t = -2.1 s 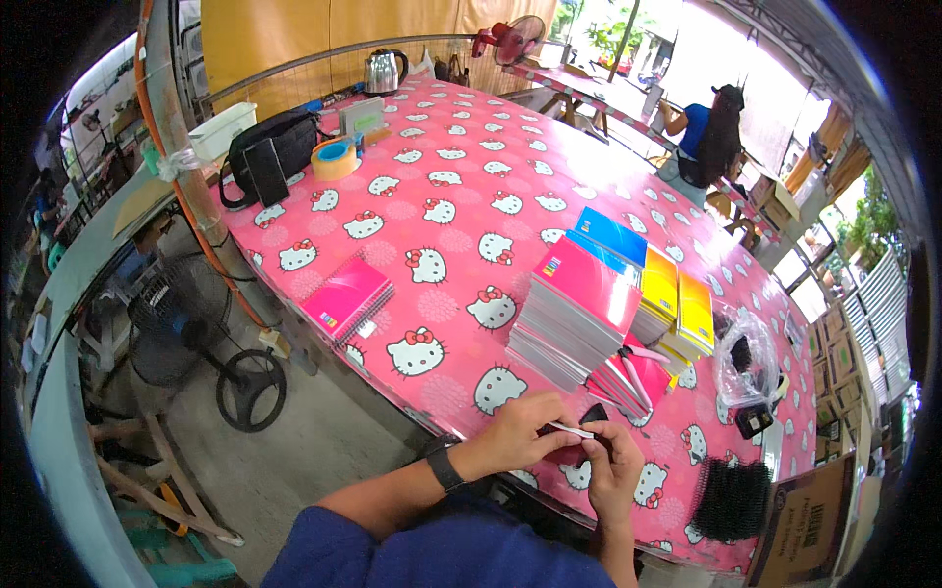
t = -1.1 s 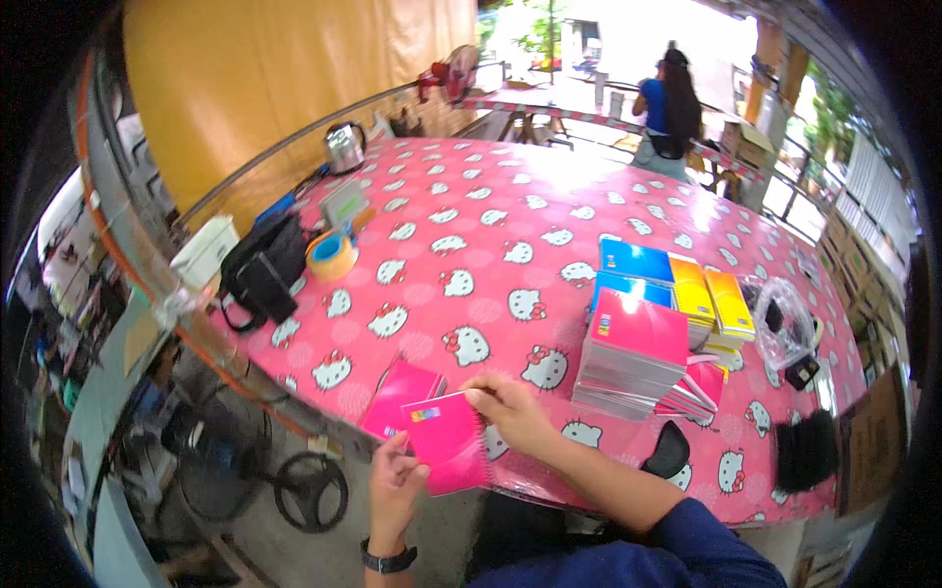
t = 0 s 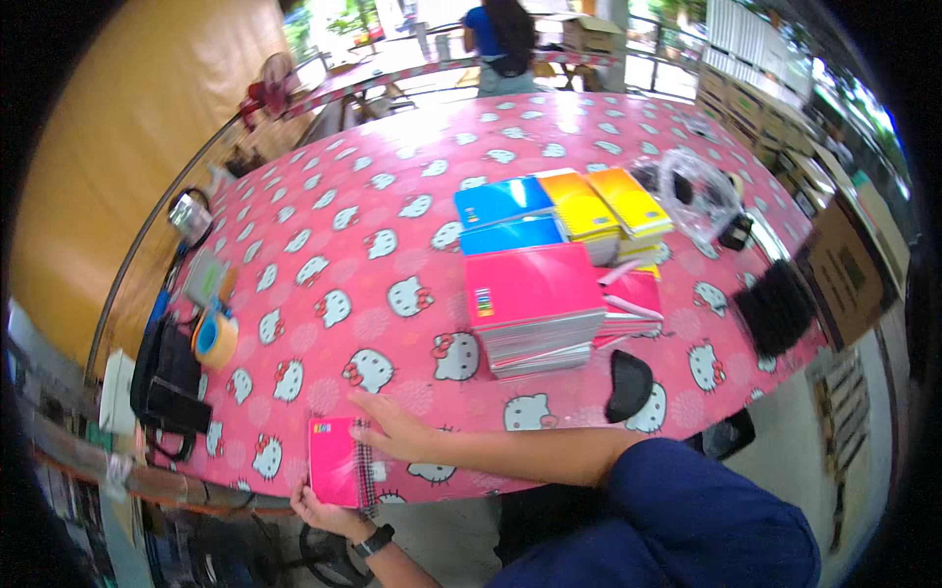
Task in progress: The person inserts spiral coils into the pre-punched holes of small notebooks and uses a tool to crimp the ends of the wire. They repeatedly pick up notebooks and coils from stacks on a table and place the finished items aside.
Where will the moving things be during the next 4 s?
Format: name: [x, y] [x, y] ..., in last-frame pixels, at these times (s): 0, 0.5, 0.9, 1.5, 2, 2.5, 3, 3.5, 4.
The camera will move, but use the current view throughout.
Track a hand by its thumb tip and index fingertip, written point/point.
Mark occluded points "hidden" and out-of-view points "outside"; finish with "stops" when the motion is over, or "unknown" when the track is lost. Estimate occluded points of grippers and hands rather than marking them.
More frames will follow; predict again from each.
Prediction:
pink pocket notebook: [633, 294] [633, 294] [633, 294] [633, 294] [631, 289] [689, 353] [634, 410] [649, 402] [644, 400]
black curved pad: [629, 385] [640, 387] [710, 357] stops
pink-handled pliers: [618, 290] [618, 290] [618, 290] [700, 289] [686, 289] stops
black spiral coil: hidden hidden hidden hidden hidden hidden hidden [738, 317] [719, 358]
left hand: [300, 488]/[299, 478] [301, 483]/[273, 479] [439, 420]/[418, 407] [436, 424]/[426, 416] [460, 420]/[449, 414] [609, 394]/[582, 367] [584, 417]/[570, 392] [617, 416]/[635, 399] [629, 419]/[645, 400]
right hand: [360, 427]/[357, 412] [618, 423]/[617, 393] [645, 358]/[651, 335] [700, 321]/[703, 310] [637, 299]/[644, 295] [679, 362]/[682, 343] [620, 394]/[618, 387] [725, 325]/[732, 318] [714, 342]/[704, 335]

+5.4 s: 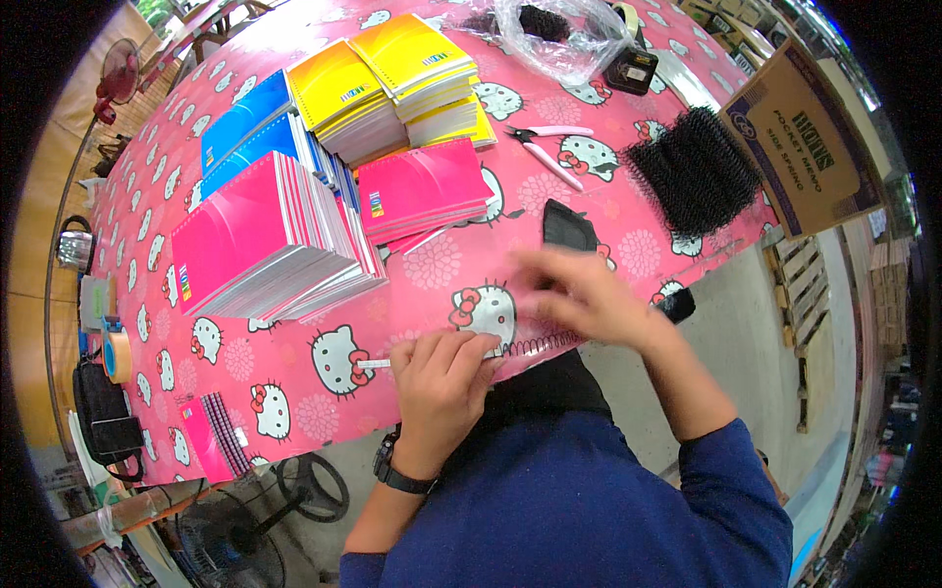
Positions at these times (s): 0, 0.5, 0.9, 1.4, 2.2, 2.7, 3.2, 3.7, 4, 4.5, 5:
pink pocket notebook: [434, 357] [430, 358] [428, 352] [428, 362] [438, 337] [461, 335] [423, 331] [395, 365] [357, 387] [215, 421] [196, 442]
black curved pad: [567, 231] [552, 255] [497, 317] [491, 354] [439, 305] [423, 326] [418, 287] [418, 287] [418, 287] [459, 279] [462, 283]
black spiral coil: [548, 343] [552, 348] [543, 357] [535, 363] [508, 340] [496, 336] [437, 313] [412, 346] [370, 366] [233, 410] [211, 434]
left hand: [496, 362]/[492, 343] [505, 372]/[491, 348] [463, 369]/[452, 356] [465, 366]/[438, 315] [451, 346]/[411, 329] [460, 340]/[416, 320] [441, 335]/[409, 319] [405, 366]/[385, 360] [362, 380]/[327, 371] [203, 455]/[199, 457] [317, 366]/[294, 347]
right hand: [531, 309]/[515, 257] [563, 303]/[539, 231] [522, 369]/[492, 329] [506, 367]/[475, 328] [469, 337]/[451, 304] [445, 334]/[422, 308] [414, 354]/[403, 316] [400, 374]/[392, 351] [365, 404]/[336, 376] [482, 307]/[466, 280] [517, 219]/[511, 201]

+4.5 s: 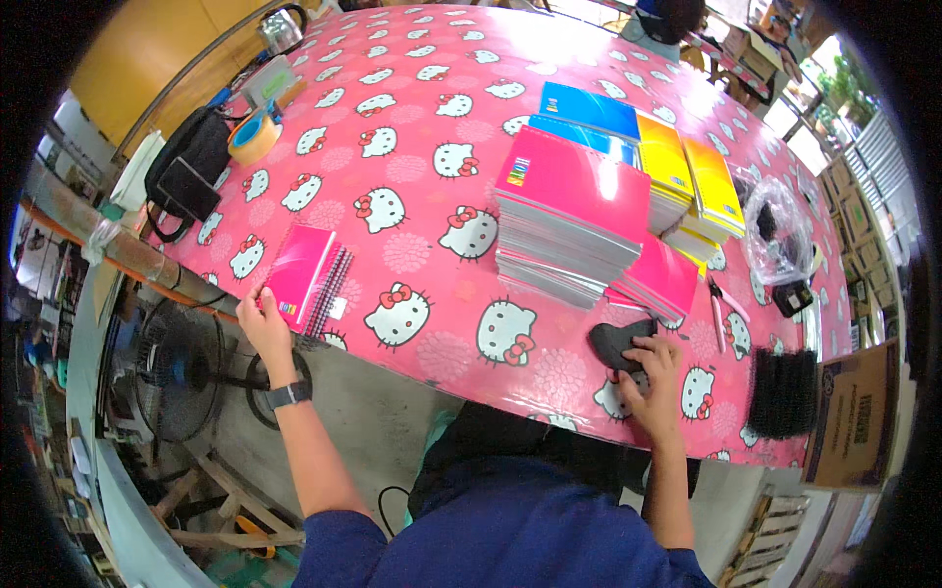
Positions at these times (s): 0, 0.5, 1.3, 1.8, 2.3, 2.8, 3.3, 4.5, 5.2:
pink pocket notebook: [662, 273] [662, 273] [659, 261] [679, 276] [655, 281] [671, 291] [695, 304] [687, 300] [621, 376]
small stack of pink notebooks: [655, 284] [655, 284] [648, 276] [679, 261] [652, 260] [660, 267] [666, 260] [656, 259] [656, 259]
black curved pad: [621, 347] [618, 351] [620, 356] [616, 353] [614, 352] [618, 364] [705, 352] stops
left hand: [265, 288]/[255, 285] [508, 322]/[510, 294] [600, 388]/[615, 356] [597, 388]/[616, 360] [596, 385]/[614, 356] [602, 391]/[629, 366] [674, 289]/[693, 274] [649, 315]/[672, 279] [594, 377]/[591, 332]
right hand: [618, 377]/[627, 351] [683, 338]/[683, 324] [676, 255]/[664, 262] [680, 292]/[701, 254] [658, 281]/[680, 260] [679, 317]/[687, 306] [646, 372]/[664, 351] [672, 301]/[705, 284] [635, 362]/[640, 356]

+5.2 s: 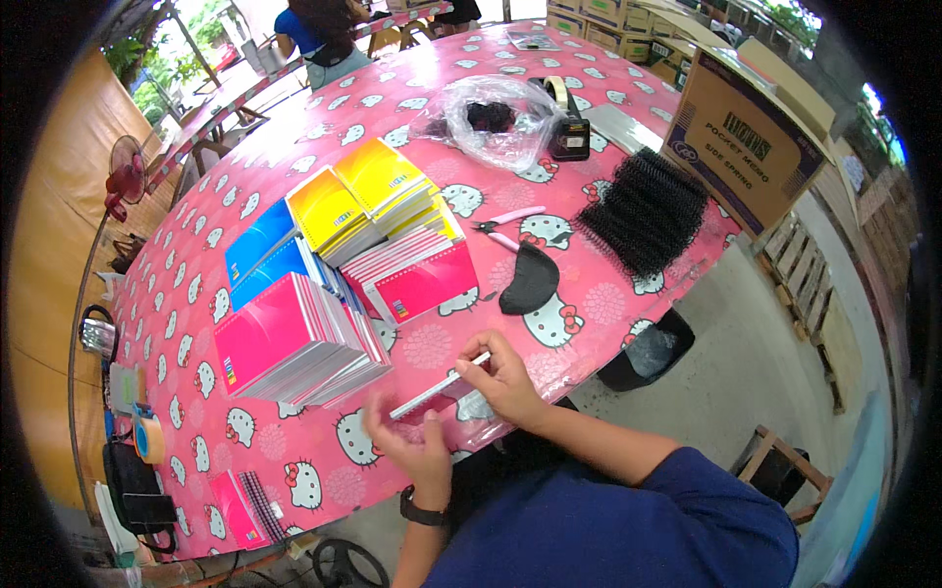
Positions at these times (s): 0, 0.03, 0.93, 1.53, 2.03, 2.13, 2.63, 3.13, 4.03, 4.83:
pink pocket notebook: [442, 400] [445, 402] [446, 407] [445, 406] [436, 414] [435, 412] [443, 407] [443, 420] [444, 410] [461, 404]
black curved pad: [530, 281] [530, 281] [530, 281] [530, 281] [530, 281] [530, 281] [521, 284] [489, 376] [446, 381] [447, 353]
black spiral coil: hidden hidden [573, 241] [511, 373] [516, 390] [516, 396] [536, 412] [525, 413] [474, 411] [464, 400]
left hand: [441, 408]/[399, 386] [442, 407]/[393, 385] [454, 408]/[456, 391] [466, 406]/[457, 394] [478, 405]/[469, 385] [490, 409]/[482, 389] [489, 412]/[469, 398] [462, 425]/[451, 413] [460, 415]/[424, 408] [463, 415]/[424, 405]
right hand: [460, 365]/[464, 354] [458, 362]/[462, 350] [558, 247]/[563, 242] [503, 390]/[488, 378] [501, 394]/[476, 367] [501, 404]/[474, 371] [526, 310]/[520, 266] [494, 394]/[491, 368] [469, 396]/[454, 384] [465, 365]/[445, 316]

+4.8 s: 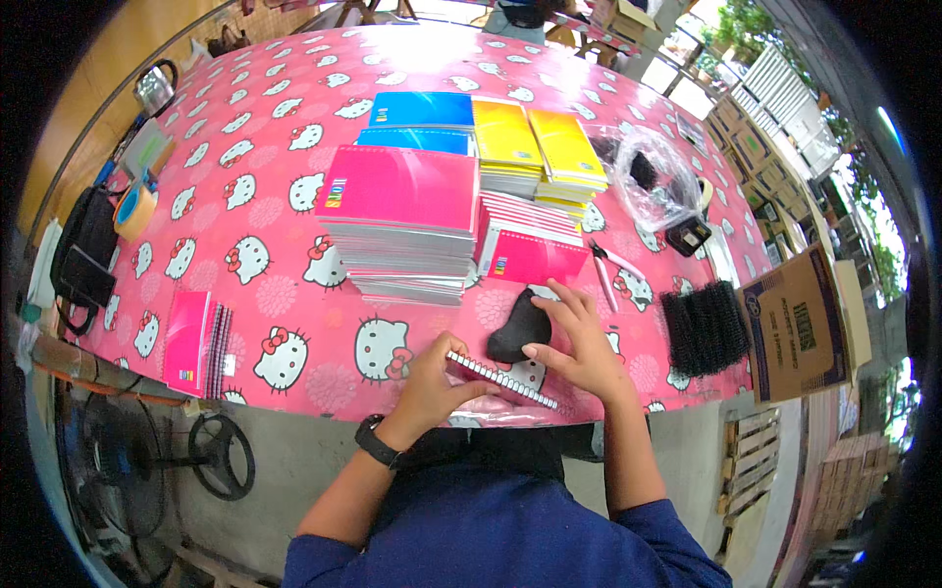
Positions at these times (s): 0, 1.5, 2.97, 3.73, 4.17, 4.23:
pink pocket notebook: [497, 381] [175, 385] [197, 352] [181, 351] [184, 343] [184, 343]
black curved pad: [521, 329] [490, 344] [490, 344] [490, 344] [525, 339] [569, 327]
black spiral coil: [503, 379] [209, 377] [229, 350] [207, 354] [203, 347] [203, 347]
left hand: [493, 391]/[463, 361] [158, 364]/[157, 352] [187, 362]/[175, 347] [169, 369]/[165, 354] [137, 395]/[128, 375] [166, 375]/[155, 356]
right hand: [528, 349]/[541, 297] [164, 332]/[173, 328] [206, 279]/[222, 276] [216, 308]/[217, 290] [537, 337]/[566, 311] [573, 329]/[597, 306]

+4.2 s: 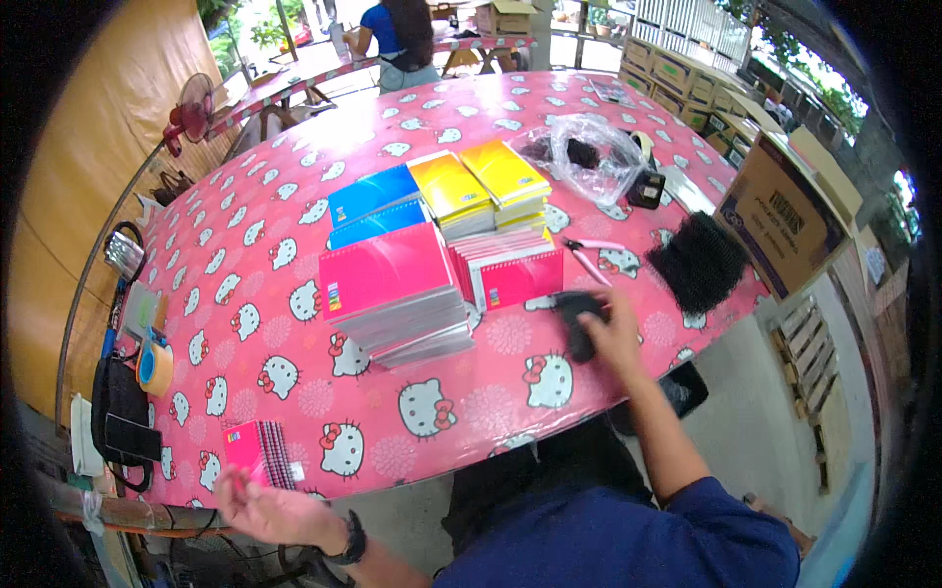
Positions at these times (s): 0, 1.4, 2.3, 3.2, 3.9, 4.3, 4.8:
pink pocket notebook: [523, 279] [502, 408] [517, 401] [503, 405] [508, 411] [497, 413] [498, 410]
black curved pad: [578, 322] [640, 297] [640, 297] [616, 316] [594, 334] [570, 392] [543, 387]
black spiral coil: hidden [598, 326] [589, 381] [594, 376] [595, 406] [577, 415] [543, 413]
left hand: [244, 491]/[229, 479] [514, 405]/[525, 377] [542, 402]/[538, 389] [551, 408]/[546, 395] [552, 417]/[542, 407] [533, 420]/[518, 402] [508, 409]/[457, 386]
right hand: [584, 322]/[596, 292] [590, 317]/[587, 307] [577, 387]/[565, 376] [617, 329]/[621, 300] [591, 364]/[583, 325] [580, 394]/[556, 388] [554, 390]/[535, 382]

